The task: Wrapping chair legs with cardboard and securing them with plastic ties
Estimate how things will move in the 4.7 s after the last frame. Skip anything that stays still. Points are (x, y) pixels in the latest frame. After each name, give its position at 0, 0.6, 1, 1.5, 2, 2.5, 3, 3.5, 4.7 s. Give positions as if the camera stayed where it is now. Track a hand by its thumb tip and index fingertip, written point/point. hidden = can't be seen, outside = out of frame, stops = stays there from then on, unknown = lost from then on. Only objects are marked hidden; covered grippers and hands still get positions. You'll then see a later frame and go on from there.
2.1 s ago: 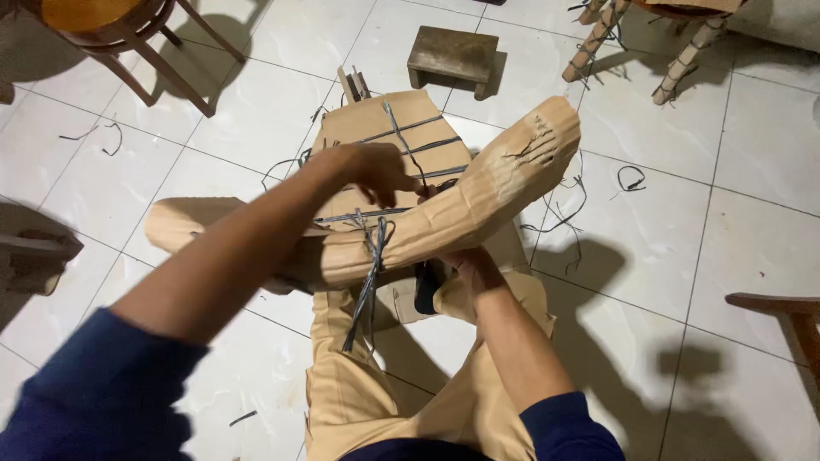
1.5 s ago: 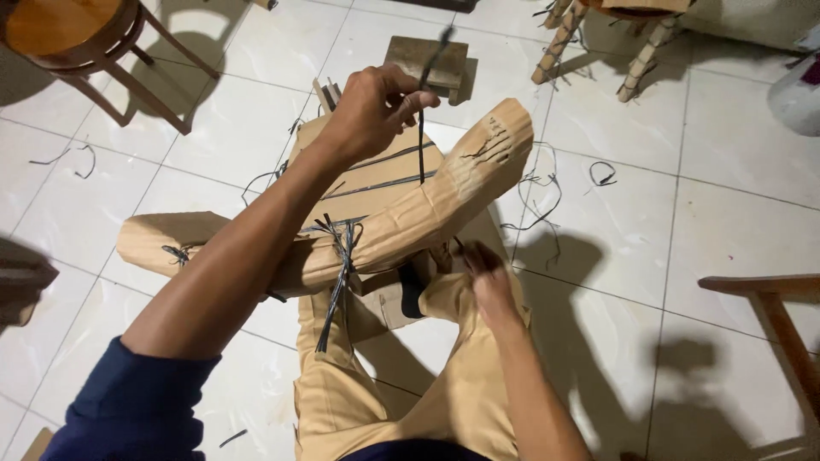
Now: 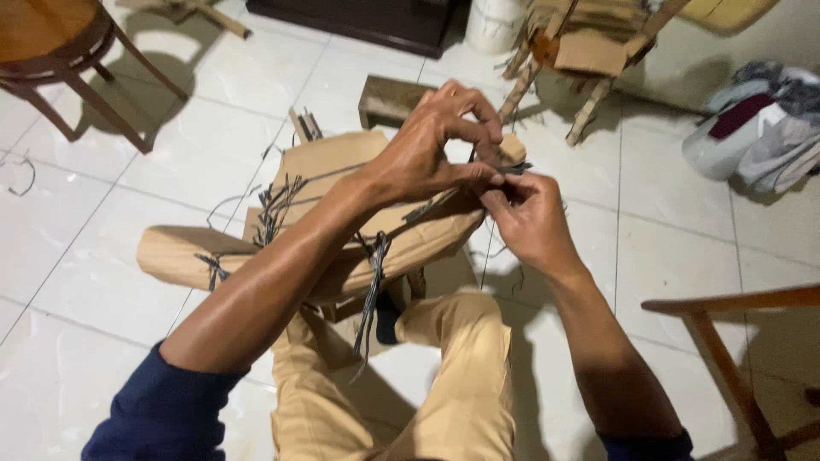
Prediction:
grey plastic tie: (502, 170) (479, 183) (485, 202) (487, 194) (479, 209) (480, 201) (484, 206) (481, 204) (502, 170)
left hand: (500, 183)/(488, 174) (470, 180)/(458, 187) (471, 170)/(447, 197) (467, 162)/(450, 175) (476, 136)/(475, 161) (476, 139)/(469, 166) (476, 140)/(469, 169) (475, 144)/(469, 171) (486, 191)/(475, 177)
right hand: (485, 193)/(486, 199) (472, 201)/(476, 200) (472, 186)/(473, 185) (475, 191)/(482, 192) (496, 227)/(489, 240) (517, 226)/(505, 232) (482, 222)/(490, 202) (491, 204)/(485, 201) (478, 187)/(473, 200)

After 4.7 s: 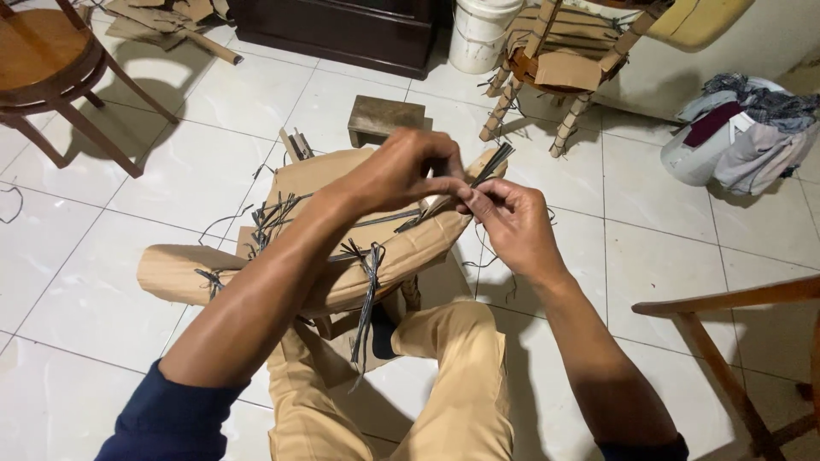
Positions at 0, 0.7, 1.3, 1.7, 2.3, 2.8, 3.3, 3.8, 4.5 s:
grey plastic tie: (484, 173) (460, 209) (477, 207) (467, 203) (469, 208) (468, 211) (462, 194) stops
left hand: (470, 194)/(459, 181) (449, 201)/(448, 199) (459, 190)/(444, 198) (457, 182)/(463, 186) (456, 189)/(456, 194) (460, 180)/(447, 184) (416, 173)/(423, 158) (344, 394)/(346, 392) (377, 384)/(382, 378)
right hand: (462, 190)/(458, 204) (463, 208)/(465, 198) (469, 189)/(471, 188) (469, 186)/(465, 181) (472, 188)/(470, 185) (474, 211)/(477, 215) (462, 296)/(463, 290) (411, 209)/(403, 203) (360, 196)/(364, 204)

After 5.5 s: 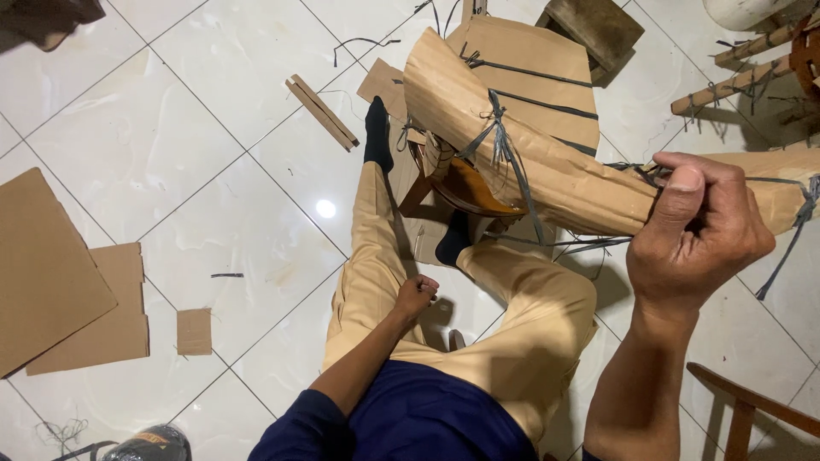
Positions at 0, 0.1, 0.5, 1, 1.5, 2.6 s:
left hand: (429, 290)/(437, 288) (429, 290)/(437, 288) (431, 290)/(438, 288) (432, 289)/(439, 288) (432, 289)/(439, 288) (442, 279)/(447, 276)
right hand: (689, 166)/(663, 159) (689, 165)/(663, 159) (694, 167)/(668, 158) (697, 168)/(667, 156) (698, 165)/(666, 154) (718, 146)/(681, 151)

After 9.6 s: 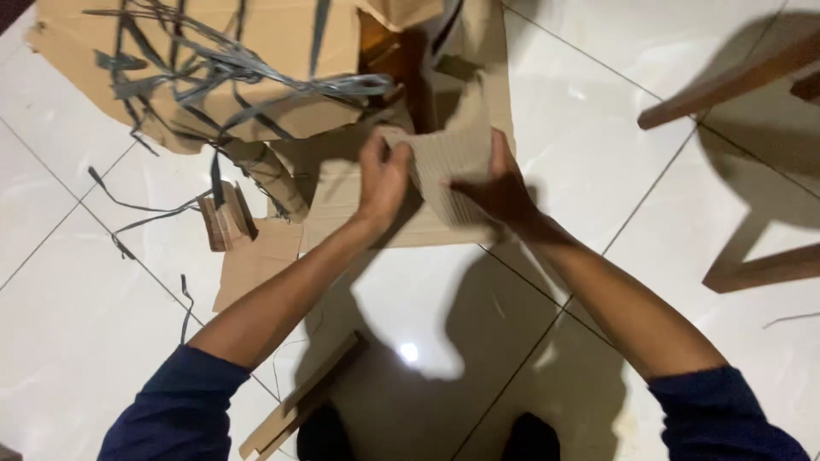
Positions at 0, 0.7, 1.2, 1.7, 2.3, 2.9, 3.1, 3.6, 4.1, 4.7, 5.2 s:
curled corrugated cardboard strip: (448, 166) (431, 145) (419, 136) (433, 139) (416, 132) (422, 139) (425, 142) (438, 147) (436, 146) (431, 135) (446, 147)
left hand: (412, 144)/(393, 133) (401, 162)/(394, 152) (455, 136)/(423, 149) (453, 145)/(417, 169) (446, 125)/(426, 146) (448, 136)/(423, 170) (443, 141)/(420, 173) (442, 132)/(418, 167) (435, 144)/(417, 156) (438, 141)/(411, 175) (434, 138)/(414, 170)
right hand: (432, 192)/(473, 136) (417, 167)/(442, 126) (420, 160)/(436, 126) (427, 167)/(448, 140) (415, 158)/(438, 113) (426, 150)/(424, 115) (426, 156)/(421, 122) (433, 162)/(457, 113) (431, 167)/(446, 120) (423, 159)/(450, 105) (416, 135)/(425, 104)

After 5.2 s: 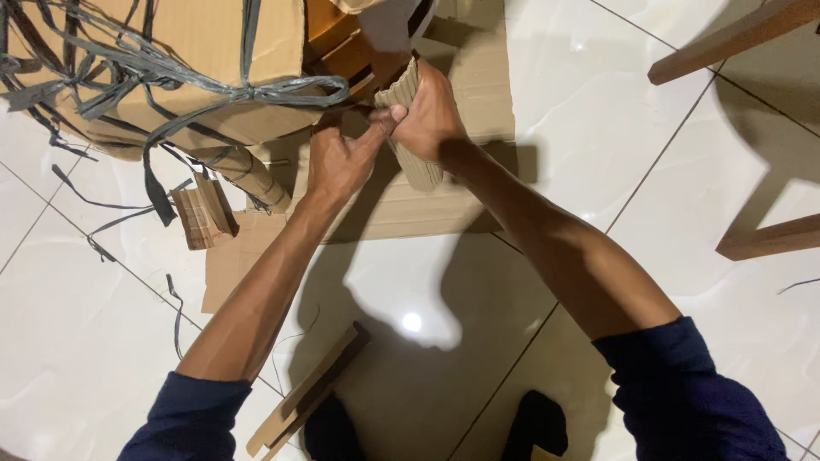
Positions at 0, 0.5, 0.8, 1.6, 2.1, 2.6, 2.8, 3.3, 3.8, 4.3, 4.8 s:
curled corrugated cardboard strip: (410, 128) (409, 138) (385, 140) (420, 152) (424, 157) (459, 174) (449, 173) (412, 155) (402, 140) (393, 120) (387, 121)
bunch of grey plastic ties: (118, 211) (118, 211) (118, 211) (118, 211) (118, 211) (127, 236) (123, 247) (173, 323) (336, 315) (377, 264) (361, 251)
left hand: (395, 118)/(375, 155) (447, 189)/(394, 170) (426, 190)/(409, 169) (426, 183)/(416, 171) (254, 271)/(264, 251) (169, 254)/(160, 225) (147, 252)/(147, 255) (195, 327)/(196, 333) (314, 348)/(320, 333) (387, 226)/(378, 213) (347, 188)/(361, 196)
right hand: (375, 115)/(384, 78) (361, 119)/(382, 62) (347, 140)/(366, 94) (387, 177)/(410, 130) (404, 162)/(427, 142) (429, 178)/(471, 160) (428, 174)/(462, 159) (396, 167)/(413, 150) (380, 165)/(395, 116) (370, 152)/(401, 101) (385, 168)/(409, 95)

